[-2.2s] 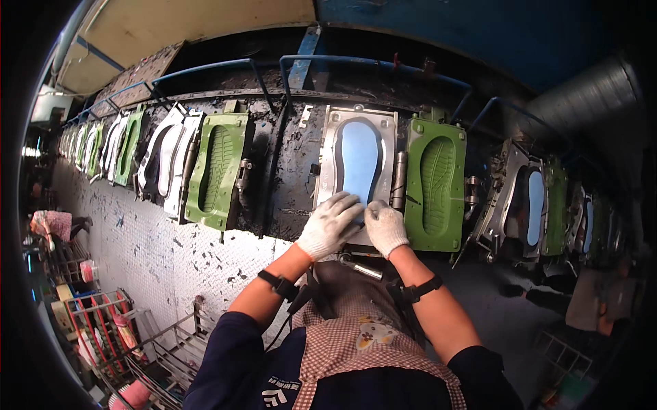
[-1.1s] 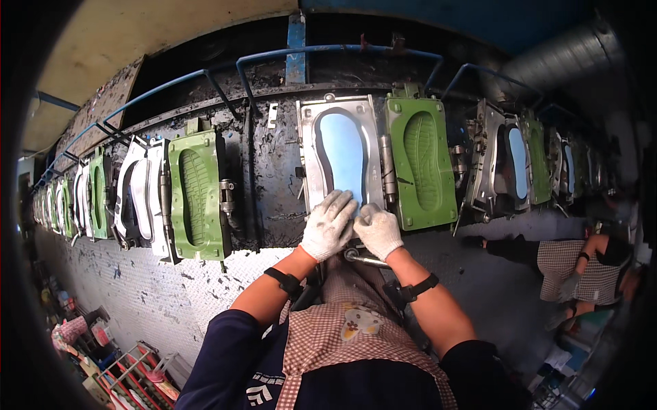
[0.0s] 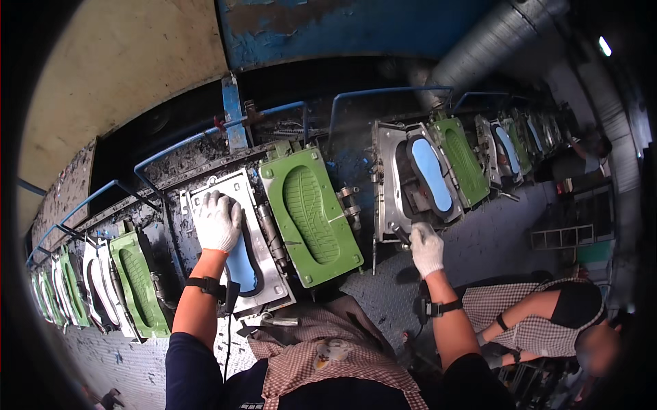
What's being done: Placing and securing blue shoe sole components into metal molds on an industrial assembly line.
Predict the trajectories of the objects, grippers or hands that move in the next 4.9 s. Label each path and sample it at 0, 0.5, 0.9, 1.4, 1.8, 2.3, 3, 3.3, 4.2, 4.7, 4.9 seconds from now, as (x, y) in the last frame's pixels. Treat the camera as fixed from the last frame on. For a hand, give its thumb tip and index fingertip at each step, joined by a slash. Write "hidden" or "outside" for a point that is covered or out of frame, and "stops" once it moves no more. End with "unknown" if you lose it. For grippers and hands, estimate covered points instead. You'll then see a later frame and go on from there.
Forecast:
silver hinged mold frame: (393, 187) (393, 187) (398, 183) (416, 183) (421, 178) stops
metal clamp lever: (402, 236) (462, 243) (462, 243) (462, 243) (462, 243) (462, 243) (462, 243) (462, 243) (459, 229) stops
left hand: (236, 205)/(229, 203) (313, 216)/(293, 194) (411, 227)/(383, 221) (433, 221)/(393, 211) (436, 222)/(439, 201) (441, 213)/(438, 205) (440, 219)/(445, 203) (440, 218)/(445, 202) (353, 198)/(363, 200) (441, 210)/(443, 195) (443, 201)/(437, 181)
right hand: (415, 230)/(413, 230) (410, 171)/(412, 166) (410, 167)/(412, 165) (416, 176)/(415, 156) (445, 223)/(439, 204) (443, 201)/(445, 200) (403, 161)/(405, 149) (427, 160)/(425, 149) (457, 230)/(452, 225) (449, 207)/(446, 209) (475, 226)/(475, 229)

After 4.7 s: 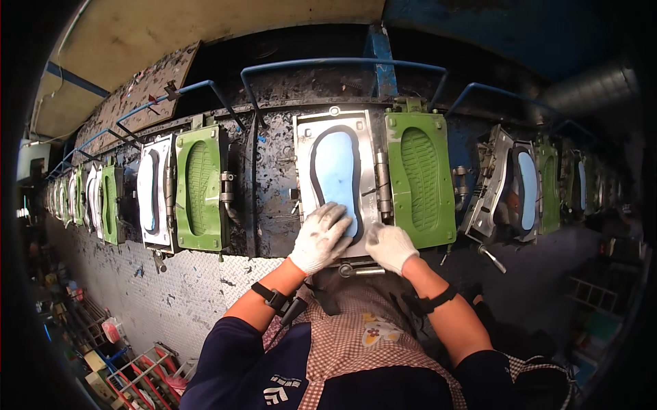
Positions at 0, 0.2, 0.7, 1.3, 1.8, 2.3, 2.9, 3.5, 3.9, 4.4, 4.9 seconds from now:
blue sole with black rim: (527, 190) (527, 190) (527, 190) (521, 192) (542, 194) (537, 188) (532, 191) (522, 192) (531, 192) stops
silver hinged mold frame: (490, 184) (490, 184) (490, 184) (495, 179) (507, 194) (521, 194) stops
metal clamp lever: (493, 259) (493, 259) (484, 255) (519, 270) (519, 270) (519, 270) (519, 270) (519, 270) (524, 259) (525, 255) (535, 253)
left hand: (343, 237)/(346, 220) (351, 227)/(349, 198) (347, 152)/(341, 137) (478, 221)/(462, 196) (509, 237)/(482, 217) (522, 225)/(523, 217) (521, 238)/(526, 224) (520, 240)/(531, 220) (518, 199)/(515, 177) (479, 217)/(471, 212) (530, 172)/(526, 165)
right hand: (370, 237)/(374, 237) (411, 276)/(415, 278) (500, 242)/(500, 236) (512, 186)/(507, 163) (548, 172)/(553, 154) (525, 221)/(526, 214) (516, 171)/(516, 159) (522, 257)/(521, 255) (522, 262)/(523, 261) (521, 262)/(521, 255) (552, 231)/(549, 228)

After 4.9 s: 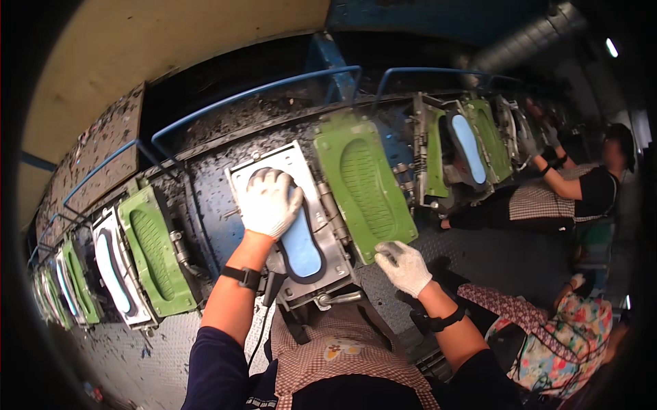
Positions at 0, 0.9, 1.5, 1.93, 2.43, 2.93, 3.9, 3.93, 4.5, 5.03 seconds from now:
blue sole with black rim: (467, 149) (472, 149) (482, 152) (470, 149) (474, 147) (470, 153) stops
green hinged mold frame: (432, 154) (432, 154) (455, 161) (461, 156) stops
left hand: (298, 188)/(289, 181) (394, 200)/(380, 175) (467, 201)/(434, 190) (469, 198)/(473, 175) (478, 188)/(476, 180) (480, 193)/(480, 180) (396, 162)/(403, 165) (400, 167)/(409, 172) (476, 190)/(478, 177) (468, 139)/(459, 124)
right hand: (382, 256)/(383, 248) (456, 146)/(447, 132) (481, 124)/(477, 109) (470, 170)/(465, 158) (478, 179)/(477, 177) (443, 135)/(444, 128) (486, 215)/(486, 212) (486, 216)/(486, 212) (485, 219)/(481, 211) (510, 206)/(507, 201)

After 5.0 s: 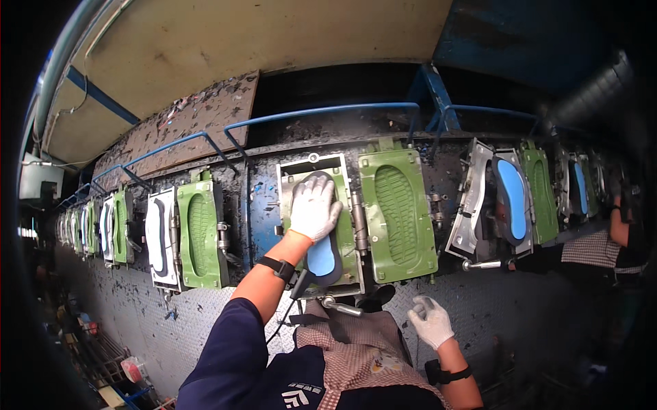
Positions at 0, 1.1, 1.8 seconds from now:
silver hinged mold frame: (471, 200) (469, 194) (500, 200)
left hand: (338, 203)/(329, 182) (465, 242)/(444, 226) (499, 244)/(503, 218)
right hand: (409, 313)/(415, 302) (488, 178)/(488, 173) (510, 214)/(506, 202)

